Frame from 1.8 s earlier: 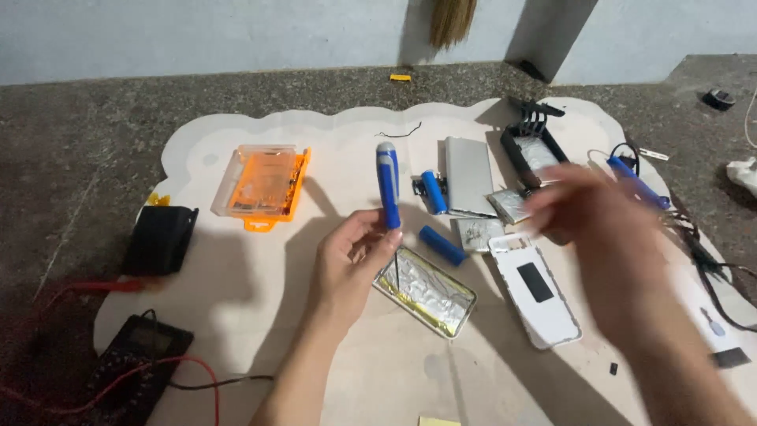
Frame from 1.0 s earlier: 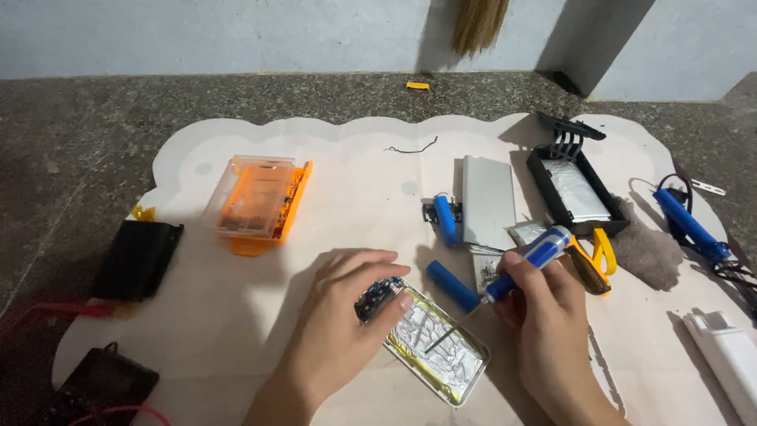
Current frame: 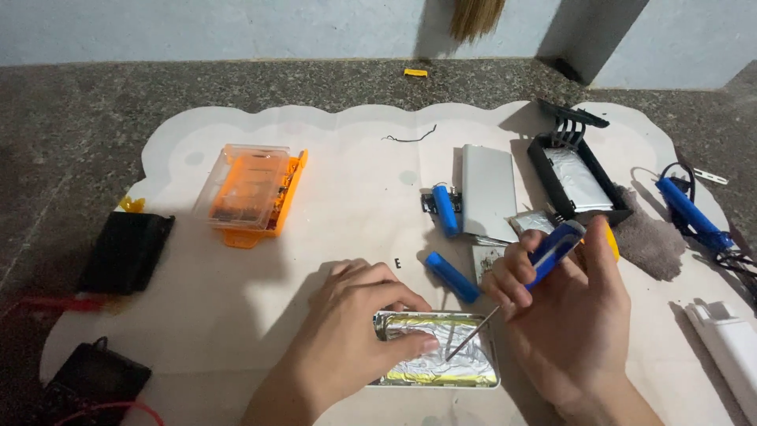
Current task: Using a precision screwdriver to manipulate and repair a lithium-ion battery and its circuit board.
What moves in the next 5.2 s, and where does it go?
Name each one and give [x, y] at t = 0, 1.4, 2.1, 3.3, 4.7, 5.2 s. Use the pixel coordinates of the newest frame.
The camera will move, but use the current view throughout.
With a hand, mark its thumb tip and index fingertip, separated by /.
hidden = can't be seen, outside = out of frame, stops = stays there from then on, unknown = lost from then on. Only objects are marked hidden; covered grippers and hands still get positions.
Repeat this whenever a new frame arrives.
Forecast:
blue and grey precision screwdriver: [524, 284] [540, 307] [532, 312] [522, 312] [518, 313] [515, 311]
left hand: [437, 345]/[428, 312] [452, 344]/[453, 315] stops
right hand: [596, 220]/[535, 249] [602, 236]/[573, 277] [568, 225]/[571, 285] [547, 231]/[559, 288] [537, 230]/[553, 286] [537, 230]/[549, 286]

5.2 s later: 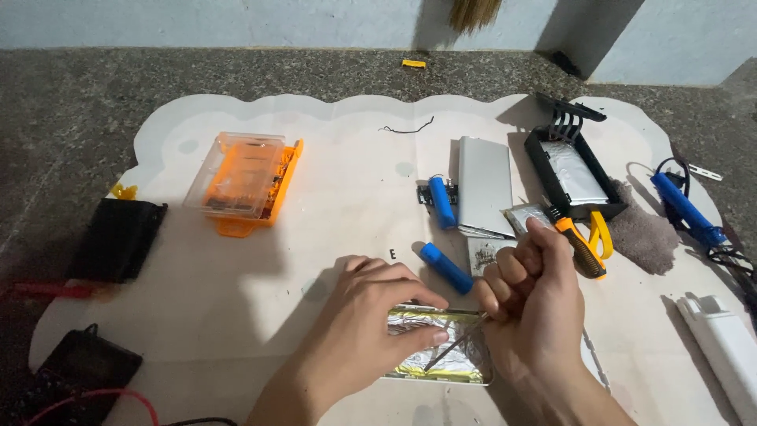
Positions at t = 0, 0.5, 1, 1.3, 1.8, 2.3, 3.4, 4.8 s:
left hand: [447, 337]/[446, 311] [449, 337]/[443, 311] [449, 336]/[441, 313] [449, 336]/[449, 311] [448, 332]/[449, 311] [433, 311]/[447, 307] [435, 314]/[444, 311] [441, 318]/[444, 317]

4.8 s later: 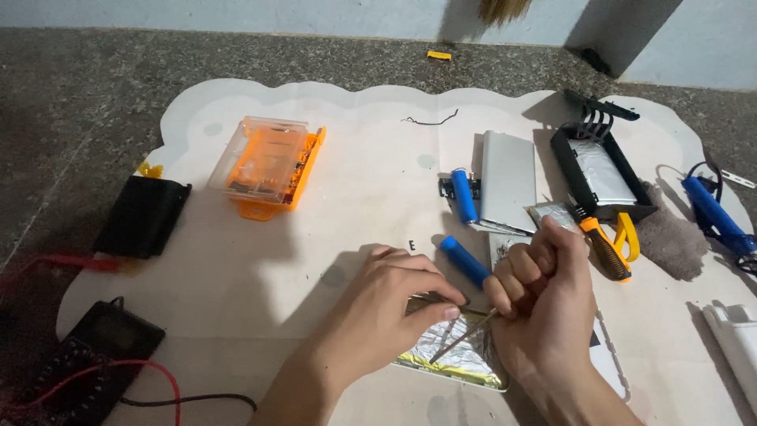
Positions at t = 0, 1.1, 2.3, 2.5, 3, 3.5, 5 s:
blue and grey precision screwdriver: [515, 298] [525, 296] [527, 301] [528, 300] [518, 306] [530, 307] [542, 290]
right hand: [549, 218]/[555, 276] [557, 215]/[564, 273] [563, 220]/[566, 278] [562, 221]/[566, 282] [551, 224]/[555, 286] [570, 223]/[574, 290] [597, 199]/[582, 256]

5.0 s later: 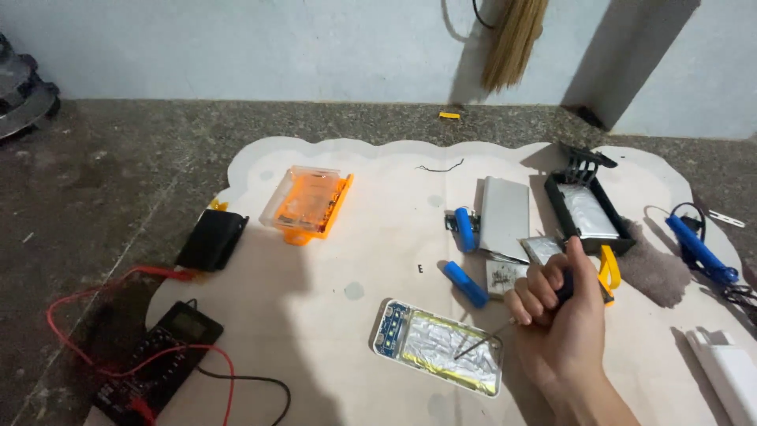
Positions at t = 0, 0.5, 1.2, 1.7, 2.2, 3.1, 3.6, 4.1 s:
blue and grey precision screwdriver: [528, 311] [527, 305] [534, 305] [554, 315] [533, 313] [525, 323] stops
open white power bank with silver battery and circuit board: [436, 347] [436, 347] [436, 347] [457, 347] [451, 343] [446, 350] stops
right hand: [574, 236]/[561, 283] [571, 234]/[559, 280] [597, 244]/[569, 263] [599, 240]/[601, 290] [570, 244]/[577, 287] [559, 248]/[567, 291] [563, 248]/[570, 295] [566, 247]/[573, 291]

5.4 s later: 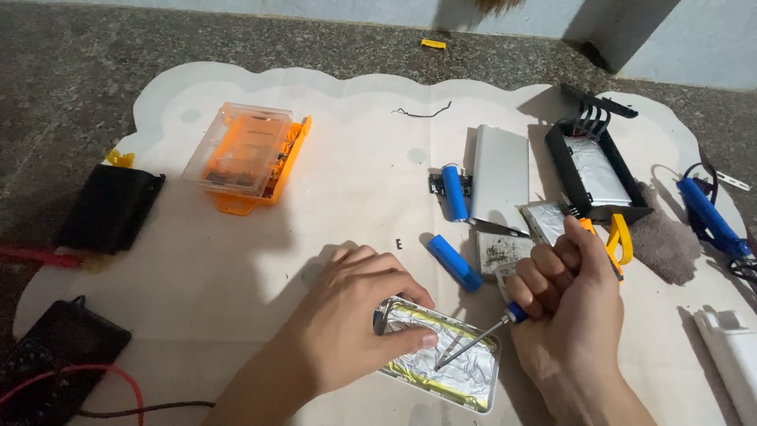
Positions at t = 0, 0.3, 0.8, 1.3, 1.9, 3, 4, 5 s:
blue and grey precision screwdriver: [523, 308] [522, 310] [520, 310] [521, 311] [523, 311] [524, 313] [510, 316] [510, 315]

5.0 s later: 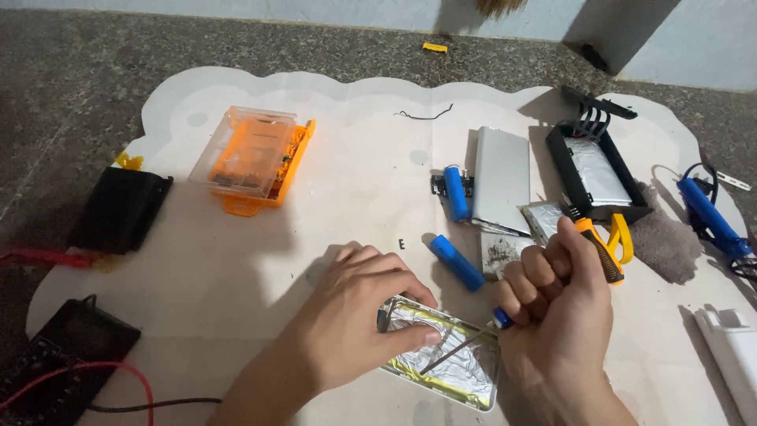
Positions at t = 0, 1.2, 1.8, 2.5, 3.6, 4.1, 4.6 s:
blue and grey precision screwdriver: [511, 312] [515, 314] [513, 324] [486, 303] [498, 317] [488, 308] [487, 302]
left hand: [437, 336]/[430, 313] [436, 335]/[430, 313] [436, 335]/[430, 314] [430, 321]/[430, 297] [427, 274]/[451, 268] [423, 312]/[416, 286] [431, 322]/[420, 292]
right hand: [565, 223]/[566, 278] [564, 218]/[569, 275] [572, 235]/[564, 298] [428, 319]/[453, 338] [425, 360]/[445, 353] [416, 348]/[449, 357] [414, 343]/[448, 354]

